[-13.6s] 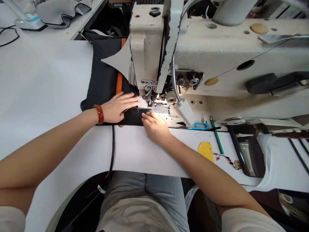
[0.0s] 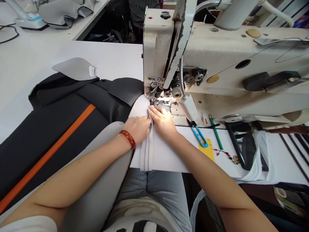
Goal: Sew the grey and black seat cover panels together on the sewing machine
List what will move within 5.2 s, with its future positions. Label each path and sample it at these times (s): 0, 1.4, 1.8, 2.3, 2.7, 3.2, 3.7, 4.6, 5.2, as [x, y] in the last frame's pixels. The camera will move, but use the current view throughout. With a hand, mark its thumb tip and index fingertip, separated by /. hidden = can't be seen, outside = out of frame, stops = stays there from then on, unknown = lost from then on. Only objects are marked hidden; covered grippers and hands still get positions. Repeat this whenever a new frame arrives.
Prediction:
black and grey seat cover with orange stripe: [82, 139] [82, 150] [83, 153] [85, 153] [89, 150] [93, 139] [93, 138] [93, 142] [65, 131]
long white fabric strip: [147, 148] [146, 158] [147, 157] [153, 155] [152, 157] [152, 150] [151, 152] [157, 163] [148, 151]
left hand: [147, 125]/[146, 127] [144, 138]/[145, 129] [144, 137]/[152, 122] [148, 141]/[151, 128] [147, 138]/[150, 130] [151, 124]/[151, 119] [149, 121]/[150, 120] [151, 118]/[151, 114] [118, 105]/[116, 100]

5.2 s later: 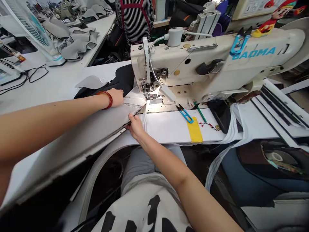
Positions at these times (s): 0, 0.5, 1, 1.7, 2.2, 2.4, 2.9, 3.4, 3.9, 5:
black and grey seat cover with orange stripe: [92, 126] [104, 119] [106, 124] [107, 126] [108, 123] [109, 121] [110, 144] [109, 136] [110, 134] [109, 130]
long white fabric strip: [144, 121] [144, 121] [144, 121] [147, 128] [148, 128] [149, 126] [149, 126] [148, 130] [153, 132] [146, 134]
left hand: [124, 102]/[122, 100] [133, 98]/[130, 101] [145, 108]/[147, 110] [145, 116]/[148, 114] [148, 110]/[147, 109] [147, 109]/[147, 108] [146, 116]/[148, 113] [143, 116]/[149, 111] [149, 116]/[149, 115] [143, 115]/[143, 113]
right hand: [130, 113]/[130, 116] [132, 117]/[135, 122] [136, 126]/[140, 129] [150, 116]/[148, 106] [151, 113]/[149, 106] [138, 143]/[137, 141] [122, 170]/[127, 163] [150, 115]/[151, 110] [153, 116]/[147, 108] [150, 137]/[147, 131]

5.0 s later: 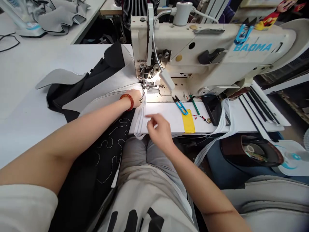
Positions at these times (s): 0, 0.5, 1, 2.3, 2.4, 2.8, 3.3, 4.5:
black and grey seat cover with orange stripe: [99, 116] [103, 120] [105, 117] [113, 95] [112, 95] [106, 107] [109, 112] [114, 108]
long white fabric strip: [141, 121] [145, 120] [145, 120] [139, 104] [139, 103] [144, 90] [146, 92] hidden
left hand: [137, 103]/[138, 101] [142, 103]/[141, 106] [144, 99]/[142, 101] [138, 92]/[141, 94] [138, 92]/[141, 93] [143, 106]/[141, 98] [141, 99]/[141, 100] [145, 97]/[142, 97]
right hand: [145, 123]/[142, 118] [145, 104]/[142, 96] [146, 102]/[141, 94] [143, 95]/[141, 91] [143, 95]/[142, 93] [150, 99]/[144, 93] [147, 101]/[143, 102] [149, 101]/[145, 91]

